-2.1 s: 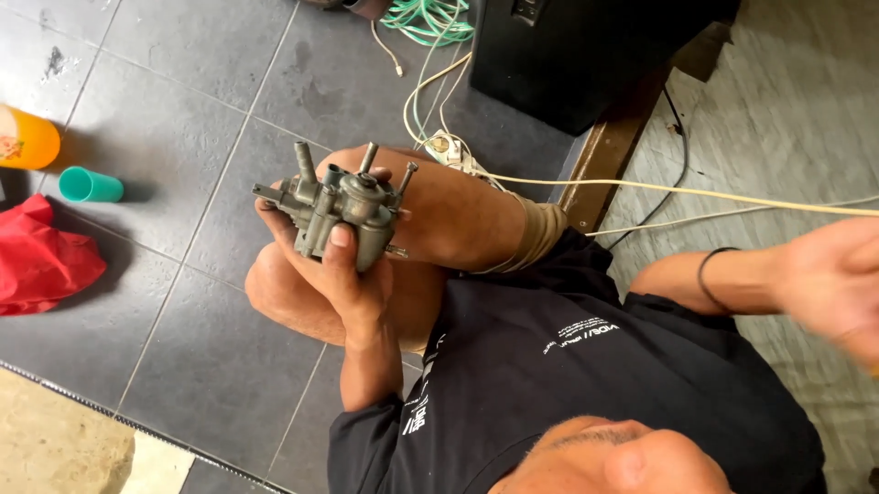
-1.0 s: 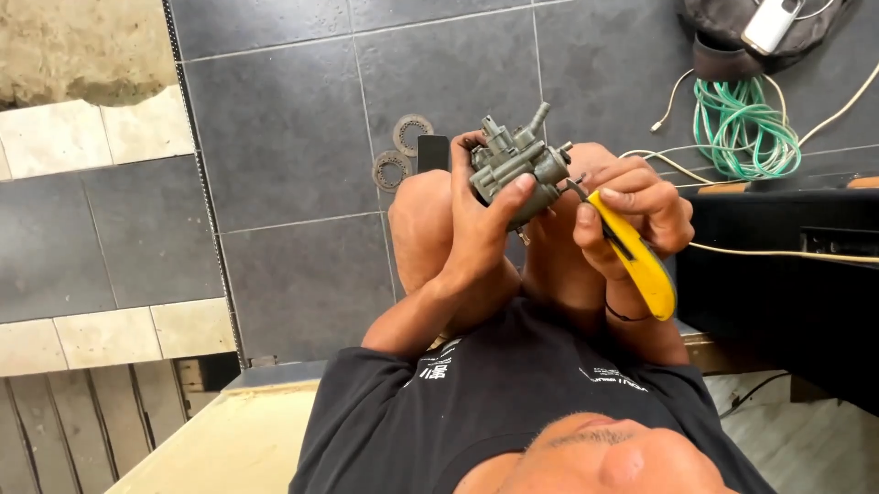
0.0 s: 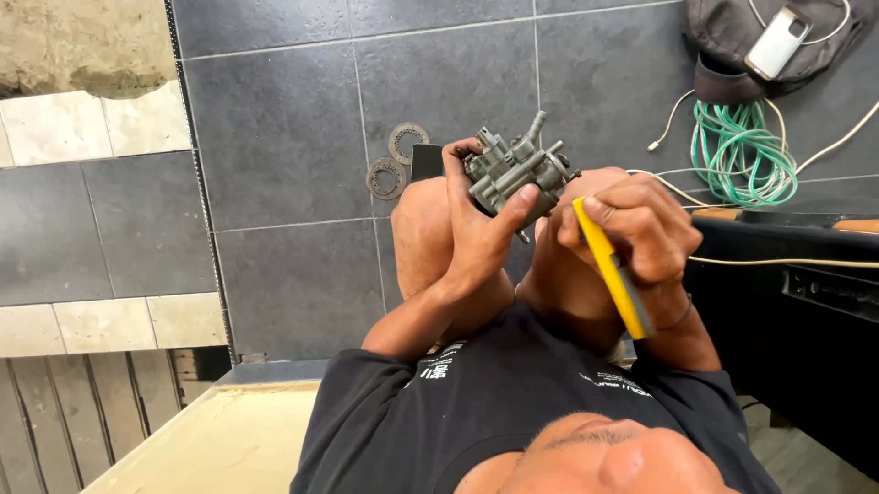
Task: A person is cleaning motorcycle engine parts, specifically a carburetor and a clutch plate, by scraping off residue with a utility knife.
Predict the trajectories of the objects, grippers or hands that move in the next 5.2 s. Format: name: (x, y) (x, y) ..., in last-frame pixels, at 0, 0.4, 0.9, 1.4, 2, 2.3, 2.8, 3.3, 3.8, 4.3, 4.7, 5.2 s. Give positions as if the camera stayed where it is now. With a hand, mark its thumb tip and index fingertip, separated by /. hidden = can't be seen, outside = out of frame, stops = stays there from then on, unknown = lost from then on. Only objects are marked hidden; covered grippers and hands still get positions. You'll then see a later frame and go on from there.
grey metal carburetor: (514, 176) (504, 176) (494, 178) (495, 181) (601, 171) (648, 195) (782, 281) outside outside outside (875, 318) (854, 270)
yellow utility knife: (611, 265) (606, 258) (601, 258) (610, 265) (692, 304) (732, 345) (766, 457) outside outside outside outside (787, 438)
left hand: (548, 193)/(493, 150) (549, 198)/(482, 153) (542, 198)/(470, 156) (542, 211)/(469, 160) (643, 224)/(577, 135) (680, 254)/(623, 157) (770, 330)/(786, 218) (863, 393)/outside (875, 419)/outside (872, 400)/outside (845, 362)/outside (836, 316)/(877, 203)
right hand: (566, 204)/(585, 203) (556, 199)/(574, 198) (541, 199)/(560, 196) (556, 206)/(576, 198) (653, 212)/(672, 229) (702, 254)/(715, 265) (767, 352)/(813, 400) (855, 433)/(878, 490) (830, 442)/outside (843, 432)/outside (825, 401)/(868, 453) (781, 344)/(834, 390)

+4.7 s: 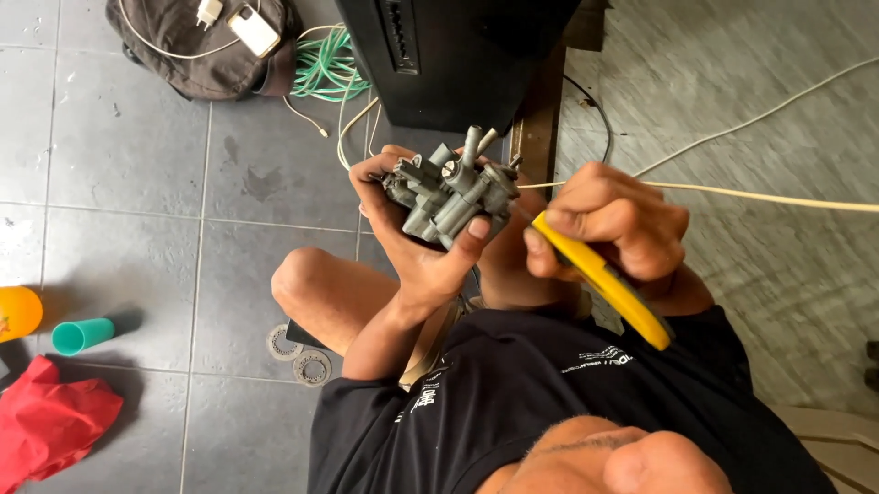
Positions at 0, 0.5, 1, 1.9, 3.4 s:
grey metal carburetor: (450, 193) (414, 195) (388, 197) (393, 198) (424, 198)
yellow utility knife: (602, 277) (548, 272) (530, 247) (527, 250) (569, 240)
left hand: (480, 223)/(404, 161) (443, 218)/(370, 168) (416, 219)/(345, 174) (418, 214)/(350, 173) (462, 218)/(372, 192)
right hand: (522, 234)/(559, 232) (477, 241)/(506, 232) (459, 216)/(488, 212) (461, 212)/(485, 209) (497, 198)/(525, 197)

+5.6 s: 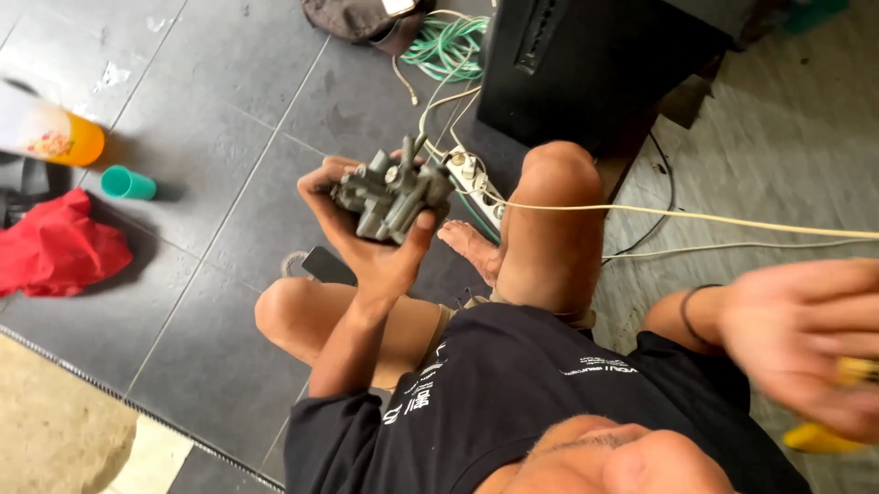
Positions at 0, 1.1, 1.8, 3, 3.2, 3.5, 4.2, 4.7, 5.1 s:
grey metal carburetor: (391, 196) (304, 232) (304, 237) (300, 246) (297, 249) (298, 253) (296, 251) (305, 250) (310, 244)
yellow utility knife: (827, 434) (421, 245) (427, 250) (419, 259) (419, 260) (416, 268) (422, 260) (427, 270) (434, 269)
left hand: (426, 213)/(351, 176) (344, 229)/(264, 237) (350, 233)/(262, 248) (346, 247)/(273, 257) (344, 250)/(271, 261) (344, 251)/(269, 263) (342, 248)/(256, 264) (350, 249)/(264, 262) (354, 243)/(270, 252)
right hand: (833, 404)/(863, 380) (377, 238)/(381, 228) (378, 241)/(378, 235) (362, 258)/(368, 238) (361, 266)/(370, 244) (355, 268)/(368, 247) (369, 254)/(384, 250) (381, 248)/(383, 251) (387, 249)/(392, 247)

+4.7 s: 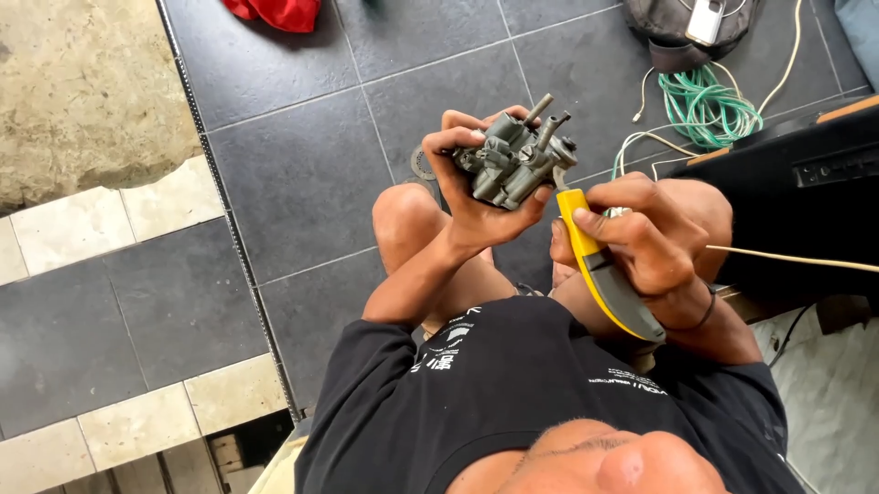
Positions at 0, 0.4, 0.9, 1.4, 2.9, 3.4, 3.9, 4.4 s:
grey metal carburetor: (514, 159) (526, 158) (554, 162) (594, 168) (594, 146) (587, 152) (537, 131) (445, 133)
yellow utility knife: (602, 266) (609, 271) (629, 280) (660, 299) (641, 280) (639, 276) (609, 254) (572, 135)
left hand: (545, 191)/(477, 138) (557, 190)/(491, 136) (580, 201)/(525, 135) (618, 210)/(570, 136) (607, 182)/(573, 109) (601, 184)/(566, 125) (548, 162)/(507, 109) (449, 147)/(417, 100)
right hand: (568, 213)/(589, 220) (573, 218)/(600, 224) (600, 230)/(626, 236) (633, 237)/(647, 245) (631, 231)/(648, 225) (617, 223)/(633, 235) (578, 199)/(611, 211) (517, 168)/(580, 81)

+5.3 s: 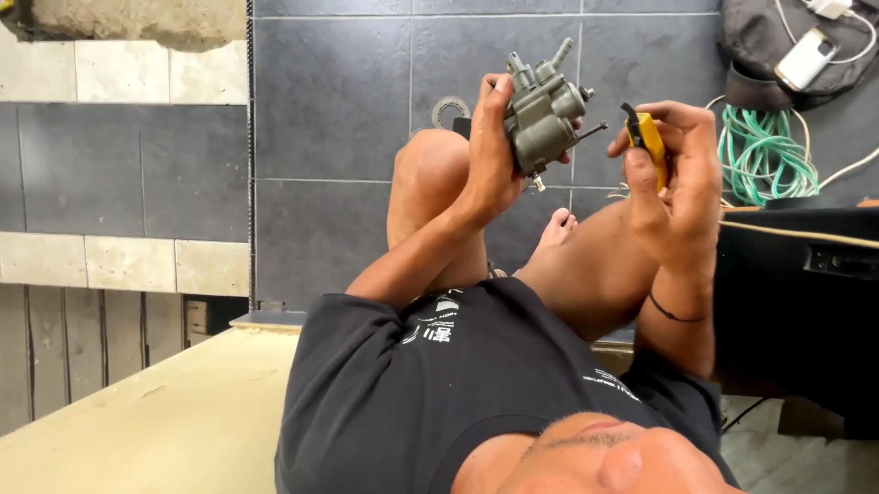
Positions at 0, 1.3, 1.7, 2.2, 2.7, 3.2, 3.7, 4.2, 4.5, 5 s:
grey metal carburetor: (541, 117) (600, 156) (588, 163) (559, 169) (562, 173) (568, 168) (570, 173) (571, 172) (572, 172) (575, 179)
yellow utility knife: (647, 144) (663, 194) (633, 193) (597, 183) (609, 189) (611, 185) (612, 191) (605, 198) (618, 193) (611, 204)
left hand: (503, 79)/(521, 86) (568, 133)/(582, 130) (567, 140)/(572, 142) (536, 147)/(545, 154) (543, 152)/(550, 151) (553, 153)/(553, 150) (553, 156)/(554, 157) (556, 157)/(556, 157) (557, 160)/(552, 157) (562, 164)/(553, 156)
right hand: (635, 152)/(648, 113) (640, 181)/(656, 184) (612, 178)/(624, 183) (577, 166)/(591, 173) (585, 176)/(597, 171) (588, 173)/(607, 176) (590, 178)/(608, 175) (587, 181)/(606, 179) (593, 180)/(611, 177) (594, 183)/(613, 184)

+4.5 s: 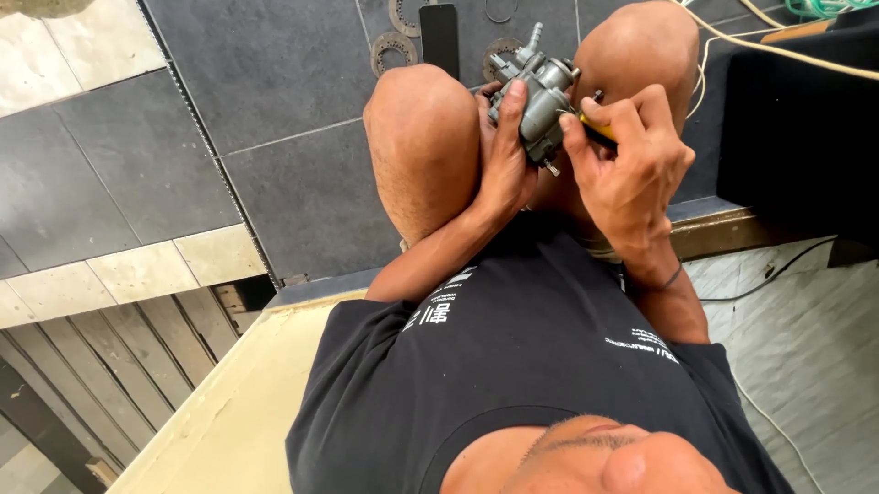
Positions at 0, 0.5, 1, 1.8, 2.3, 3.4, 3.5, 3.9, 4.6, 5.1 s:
yellow utility knife: (593, 129) (587, 146) (597, 138) (595, 140) (594, 146) (593, 140) (597, 150) (598, 150) (594, 145) (584, 156)
left hand: (512, 95)/(508, 83) (520, 98)/(509, 81) (494, 104)/(503, 90) (506, 104)/(503, 84) (509, 108)/(502, 87) (518, 116)/(500, 91) (519, 118)/(501, 91) (520, 119)/(501, 92) (514, 116)/(498, 92) (510, 111)/(498, 90)
right hand: (559, 119)/(582, 110) (561, 124)/(586, 119) (562, 134)/(584, 126) (563, 131)/(586, 127) (573, 129)/(591, 122) (567, 138)/(587, 129) (572, 135)/(592, 126) (573, 136)/(594, 128) (563, 142)/(584, 135) (563, 136)/(585, 129)

